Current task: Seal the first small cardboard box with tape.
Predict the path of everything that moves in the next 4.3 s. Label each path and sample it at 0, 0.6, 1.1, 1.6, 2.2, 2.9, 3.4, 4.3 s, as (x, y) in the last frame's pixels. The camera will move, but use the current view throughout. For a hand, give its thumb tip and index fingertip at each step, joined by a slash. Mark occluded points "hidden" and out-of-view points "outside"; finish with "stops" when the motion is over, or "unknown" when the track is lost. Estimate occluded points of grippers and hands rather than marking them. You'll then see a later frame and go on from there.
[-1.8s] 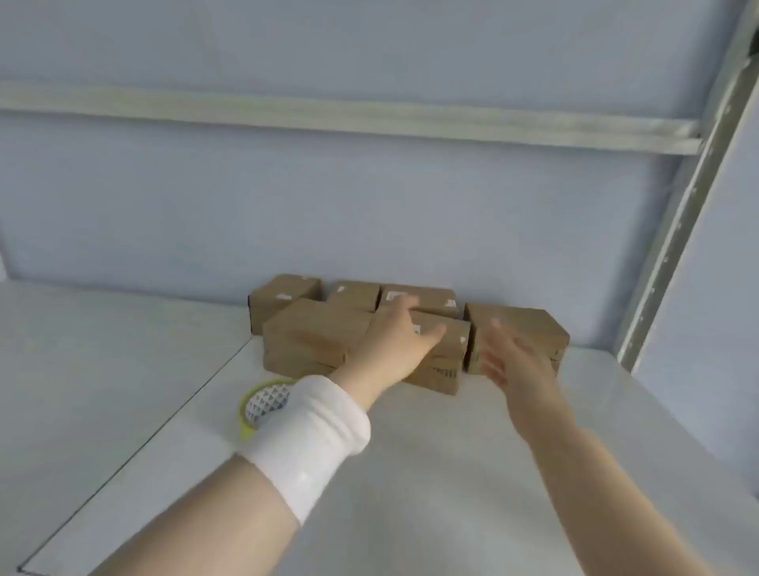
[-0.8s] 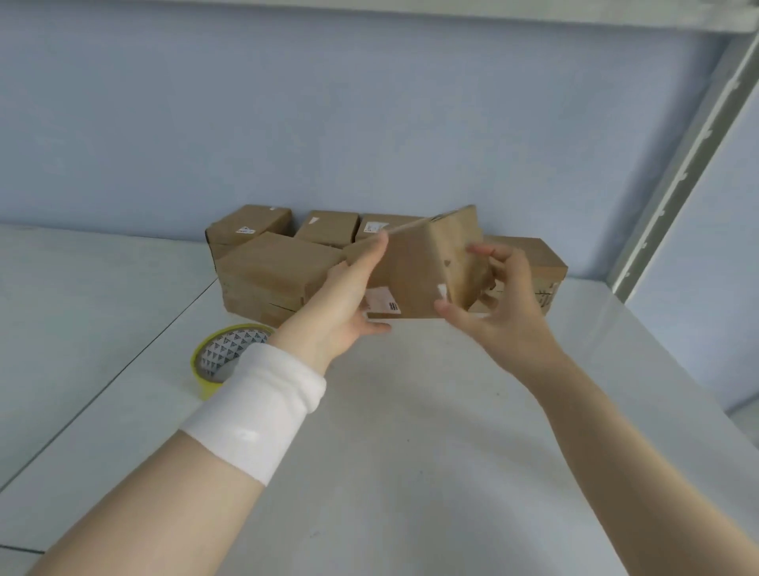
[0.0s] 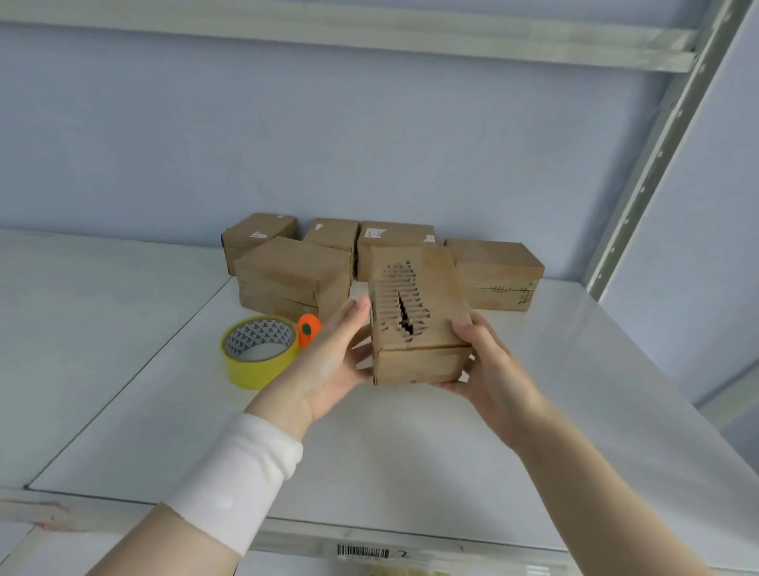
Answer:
small cardboard box with torn patch: (417, 315) (408, 318) (394, 324) (399, 353) stops
yellow tape roll: (260, 350) (260, 350) (260, 350) (260, 350) (259, 337) (261, 365) (281, 336) (426, 319)
orange carrot-shaped cutter: (308, 329) (308, 329) (308, 329) (308, 329) (293, 309) (278, 306) (303, 267) (476, 384)
left hand: (372, 299)/(392, 305) (382, 308)/(379, 299) (368, 292)/(380, 297) (350, 311)/(364, 312) (260, 325)/(253, 339) (271, 322)/(285, 315) (293, 275)/(275, 293) (411, 251)/(407, 241)
right hand: (448, 321)/(436, 302) (468, 306)/(450, 303) (473, 285)/(444, 288) (438, 319)/(426, 320) (281, 307)/(306, 300) (271, 301)/(264, 285) (305, 253)/(305, 235) (481, 298)/(451, 301)

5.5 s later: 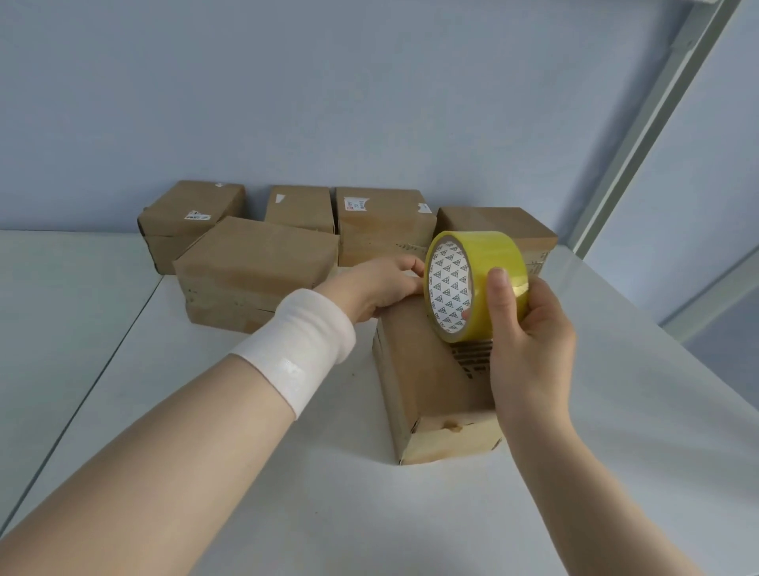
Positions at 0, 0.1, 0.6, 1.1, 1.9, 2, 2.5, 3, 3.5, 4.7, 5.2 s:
yellow tape roll: (474, 286) (476, 284) (475, 286) (488, 303) (545, 498) (531, 484) (502, 439) (479, 402) (498, 426) (458, 423) (468, 426)
orange carrot-shaped cutter: (551, 402) (551, 402) (551, 402) (551, 402) (551, 402) (551, 402) (551, 402) (551, 402) (551, 402) (554, 383) (577, 359)
left hand: (433, 284)/(435, 282) (429, 284)/(443, 286) (428, 291)/(430, 304) (423, 292)/(419, 313) (483, 265)/(469, 231) (489, 310)/(477, 268) (493, 314)/(476, 262) (481, 322)/(485, 286) (494, 297)/(484, 260) (448, 353)/(441, 356) (454, 349)/(455, 360)
right hand: (499, 264)/(487, 306) (511, 271)/(486, 311) (469, 289)/(471, 299) (489, 295)/(467, 305) (524, 427)/(517, 467) (514, 418)/(507, 455) (485, 379)/(485, 417) (469, 344)/(453, 369) (486, 380)/(479, 411) (510, 365)/(521, 354) (496, 325)/(510, 315)

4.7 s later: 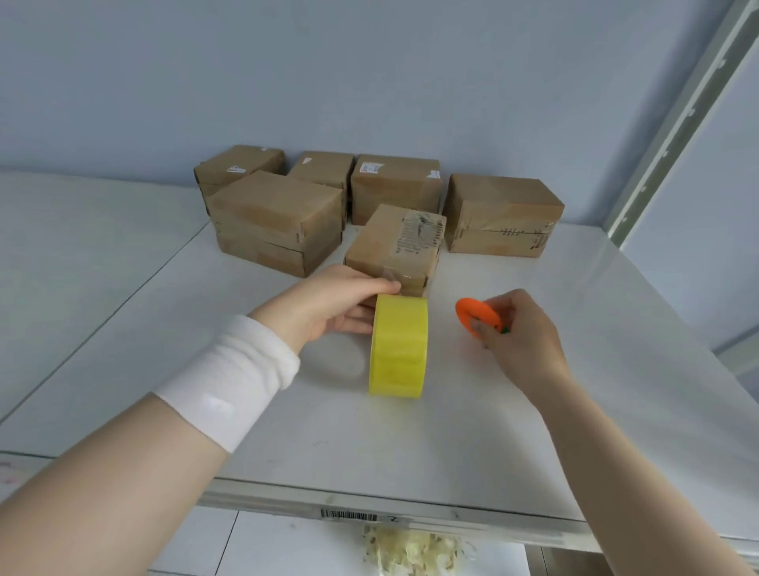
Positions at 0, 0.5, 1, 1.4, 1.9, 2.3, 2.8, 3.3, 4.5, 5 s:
small cardboard box with torn patch: (397, 252) (397, 252) (397, 252) (400, 253) (401, 259) (393, 244) (425, 272) (384, 268) (368, 241) (375, 295)
yellow tape roll: (398, 346) (406, 349) (407, 343) (401, 334) (429, 266) (445, 212) (466, 175) (414, 167) (413, 166) (377, 204)
orange carrot-shaped cutter: (479, 316) (472, 276) (438, 306) stops
left hand: (402, 288)/(401, 293) (408, 285)/(409, 296) (400, 269)/(393, 302) (379, 282)/(399, 245) (387, 309)/(412, 222) (395, 258)/(413, 209) (432, 265)/(418, 196) (385, 256)/(382, 190) (362, 160)/(359, 200) (348, 226)/(349, 235)
right hand: (470, 313)/(483, 305) (452, 270)/(461, 260) (473, 280)/(453, 304) (392, 332)/(393, 343) (449, 234)/(423, 251) (465, 175)/(432, 197) (471, 128)/(445, 161) (403, 160)/(389, 180) (412, 122)/(395, 133) (360, 202)/(358, 214)

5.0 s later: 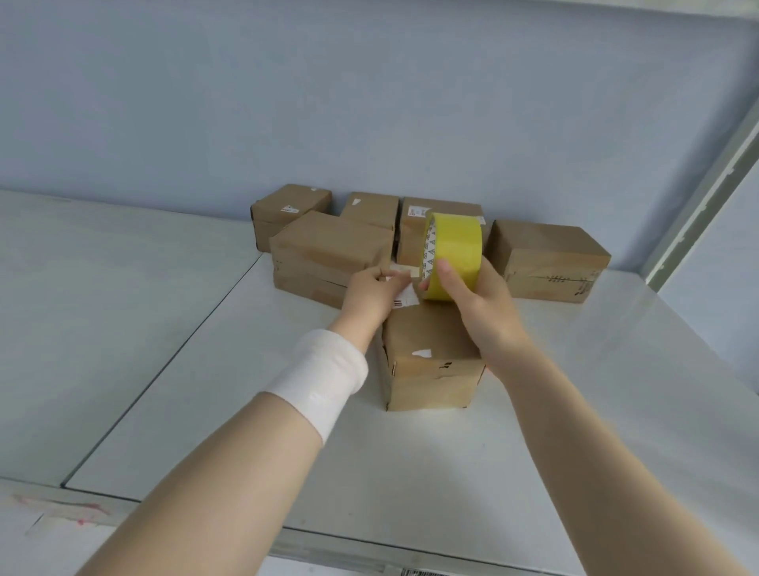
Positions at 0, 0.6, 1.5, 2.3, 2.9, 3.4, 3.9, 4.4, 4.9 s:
small cardboard box with torn patch: (432, 338) (430, 343) (437, 321) (432, 306) (444, 314) (443, 306) (450, 324) stops
yellow tape roll: (451, 257) (477, 306) (532, 311) (487, 230) (520, 251) (459, 205) (461, 238) (483, 269) (502, 388)
left hand: (409, 271)/(406, 279) (406, 271)/(405, 281) (457, 284)/(460, 275) (454, 298)/(435, 234) (458, 276)/(446, 244) (422, 237)/(420, 259) (421, 257)/(429, 268) (421, 257)/(429, 269) (422, 254)/(423, 257)
right hand: (435, 254)/(430, 265) (462, 299)/(455, 311) (532, 296)/(501, 294) (479, 192)/(461, 215) (530, 230)/(494, 251) (454, 199)/(449, 204) (458, 215)/(449, 233) (492, 239)/(471, 261) (502, 347)/(497, 380)

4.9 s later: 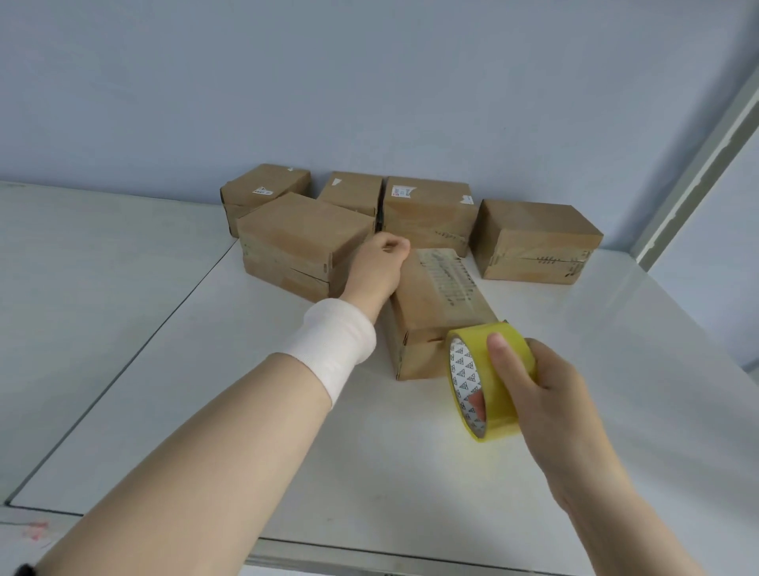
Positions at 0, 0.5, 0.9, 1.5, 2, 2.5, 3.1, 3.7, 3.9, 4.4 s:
small cardboard box with torn patch: (439, 309) (433, 310) (438, 282) (428, 285) (423, 297) (423, 331) (422, 338) (424, 326) (429, 325) (432, 326)
yellow tape roll: (490, 380) (506, 314) (478, 190) (487, 265) (509, 283) (445, 244) (462, 292) (470, 425) (477, 418) (487, 220)
left hand: (406, 238)/(407, 240) (434, 293)/(449, 254) (446, 293)/(433, 206) (439, 269)/(418, 201) (446, 231)/(434, 205) (393, 262)/(405, 265) (394, 264)/(408, 265) (393, 254)/(406, 258) (428, 333)/(429, 284) (429, 236)/(428, 234)
right hand: (490, 337)/(484, 372) (506, 283)/(468, 297) (487, 135)/(458, 185) (486, 228)/(477, 263) (519, 228)/(491, 271) (443, 212)/(428, 236) (451, 314)/(435, 305) (461, 426)/(444, 425) (472, 412)/(452, 398) (491, 138)/(453, 191)

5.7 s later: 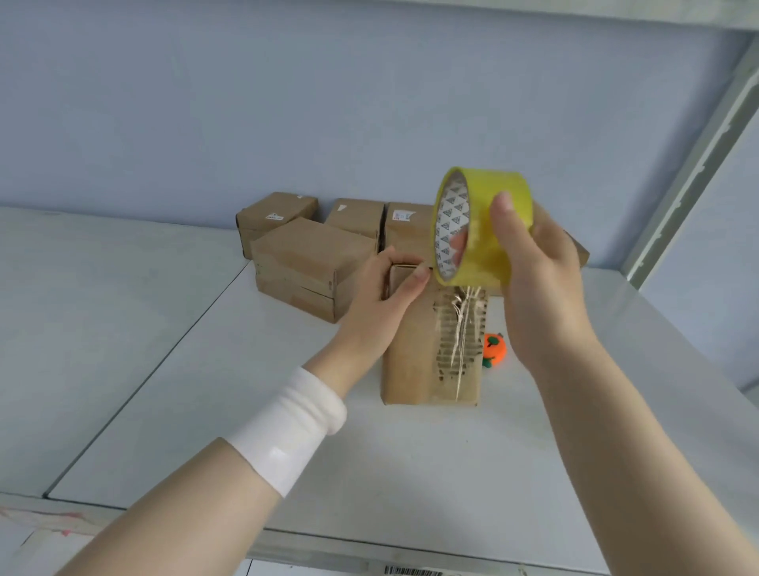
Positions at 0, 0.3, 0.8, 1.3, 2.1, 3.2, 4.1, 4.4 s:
small cardboard box with torn patch: (434, 335) (426, 307) (427, 332) (432, 330) (437, 326) (450, 302) stops
yellow tape roll: (482, 228) (438, 206) (443, 236) (444, 242) (492, 360) (469, 395) (460, 390) (461, 391)
orange carrot-shaped cutter: (492, 349) (492, 349) (492, 349) (492, 349) (492, 349) (492, 349) (496, 338) (528, 318)
left hand: (429, 266)/(427, 262) (410, 235)/(410, 252) (414, 264)/(406, 278) (416, 263)/(417, 279) (424, 264)/(417, 283) (477, 311)/(482, 284) (450, 330)/(451, 341) (445, 332)/(449, 338)
right hand: (489, 193)/(464, 217) (447, 187)/(436, 201) (450, 215)/(441, 228) (433, 229)/(431, 236) (488, 306)/(471, 333) (461, 332)/(447, 360) (497, 328)/(510, 320) (519, 320)/(526, 297)

